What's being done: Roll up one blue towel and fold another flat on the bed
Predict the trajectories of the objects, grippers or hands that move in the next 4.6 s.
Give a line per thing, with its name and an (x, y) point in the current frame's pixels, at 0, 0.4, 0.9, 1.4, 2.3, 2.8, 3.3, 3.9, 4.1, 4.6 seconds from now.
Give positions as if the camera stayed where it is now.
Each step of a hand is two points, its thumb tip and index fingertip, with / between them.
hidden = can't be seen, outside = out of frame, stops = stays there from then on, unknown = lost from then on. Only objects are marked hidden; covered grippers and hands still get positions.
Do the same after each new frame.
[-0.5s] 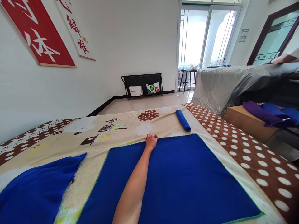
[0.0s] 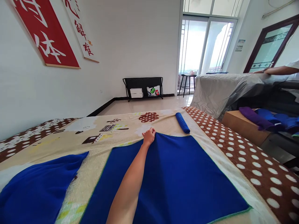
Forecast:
blue towel with green trim: (164, 177) (178, 173) (162, 128) (154, 140) (164, 176) (164, 182) stops
left hand: (157, 131)/(155, 130) (142, 114)/(141, 115) (94, 95)/(89, 94) (91, 106)/(92, 109) (115, 213)/(113, 206) unknown

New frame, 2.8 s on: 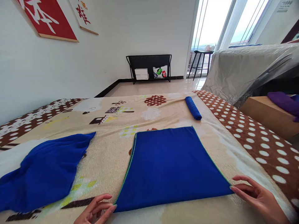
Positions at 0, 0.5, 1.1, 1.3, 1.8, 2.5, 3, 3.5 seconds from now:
right hand: (234, 189)/(231, 179) (215, 178)/(213, 171) (180, 183)/(177, 166) (201, 186)/(198, 168) (173, 165)/(165, 152) (186, 135)/(186, 128) (174, 139)/(174, 131) (173, 153)/(170, 143)

